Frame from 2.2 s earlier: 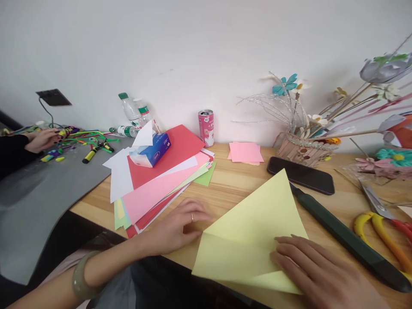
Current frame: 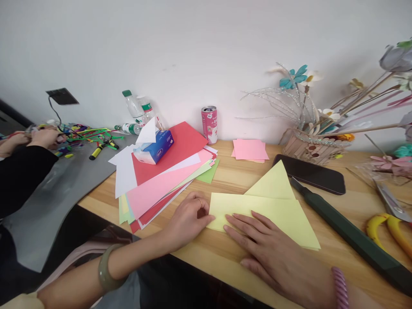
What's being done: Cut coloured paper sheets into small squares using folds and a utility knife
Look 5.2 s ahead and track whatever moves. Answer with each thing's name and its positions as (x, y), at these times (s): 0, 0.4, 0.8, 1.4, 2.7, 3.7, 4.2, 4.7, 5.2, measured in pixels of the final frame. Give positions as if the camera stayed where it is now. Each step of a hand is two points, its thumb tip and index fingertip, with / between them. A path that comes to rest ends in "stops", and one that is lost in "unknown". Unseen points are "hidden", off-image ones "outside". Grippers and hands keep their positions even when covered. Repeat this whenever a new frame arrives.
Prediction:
yellow folded paper sheet: (267, 210) (268, 206) (268, 204) (268, 204) (271, 205) (260, 201) stops
left hand: (212, 215)/(208, 218) (212, 215)/(207, 217) (209, 213)/(209, 208) (205, 238)/(212, 227) (216, 245)/(223, 239) (254, 240)/(271, 238) (245, 224)/(262, 236) (246, 233)/(267, 244) (244, 235)/(266, 243)
right hand: (241, 260)/(222, 230) (240, 259)/(222, 229) (240, 258)/(222, 228) (239, 258)/(222, 228) (243, 273)/(225, 232) (297, 229)/(284, 208) (297, 229)/(287, 206) (311, 234)/(293, 208) (259, 293)/(269, 246)

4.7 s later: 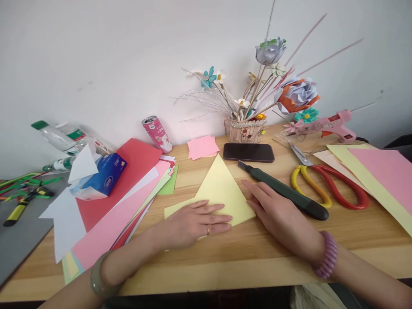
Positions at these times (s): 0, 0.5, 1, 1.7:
yellow folded paper sheet: (218, 191) (218, 191) (217, 192) (211, 202)
left hand: (211, 227)/(230, 228) (211, 230)/(230, 228) (210, 229)/(230, 228) (151, 264)/(177, 247)
right hand: (255, 204)/(240, 187) (229, 280)/(228, 231) (257, 262)/(250, 224) (242, 264)/(234, 225)

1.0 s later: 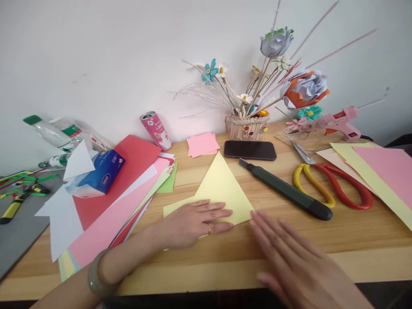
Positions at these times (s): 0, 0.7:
yellow folded paper sheet: (218, 191) (212, 201)
left hand: (210, 228)/(231, 227) (149, 263)/(176, 246)
right hand: (259, 262)/(251, 223) (243, 264)/(235, 224)

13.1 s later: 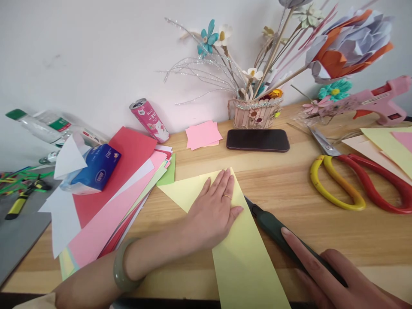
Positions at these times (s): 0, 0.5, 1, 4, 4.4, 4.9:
yellow folded paper sheet: (237, 243) (237, 242) (236, 241) (227, 223) (223, 220) (241, 222)
left hand: (242, 205)/(233, 177) (242, 205)/(233, 178) (243, 205)/(234, 177) (204, 214)/(206, 190) (195, 208)/(190, 194) (208, 205)/(203, 172)

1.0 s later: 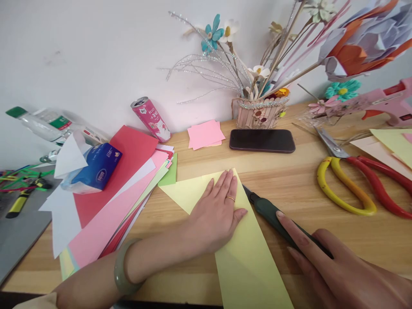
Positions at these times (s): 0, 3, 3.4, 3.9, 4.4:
yellow folded paper sheet: (239, 245) (230, 226) (226, 223) (247, 228) (260, 246)
left hand: (247, 208)/(237, 178) (207, 217)/(209, 191) (197, 209)/(192, 195) (212, 209)/(208, 174) (172, 274)/(187, 282)

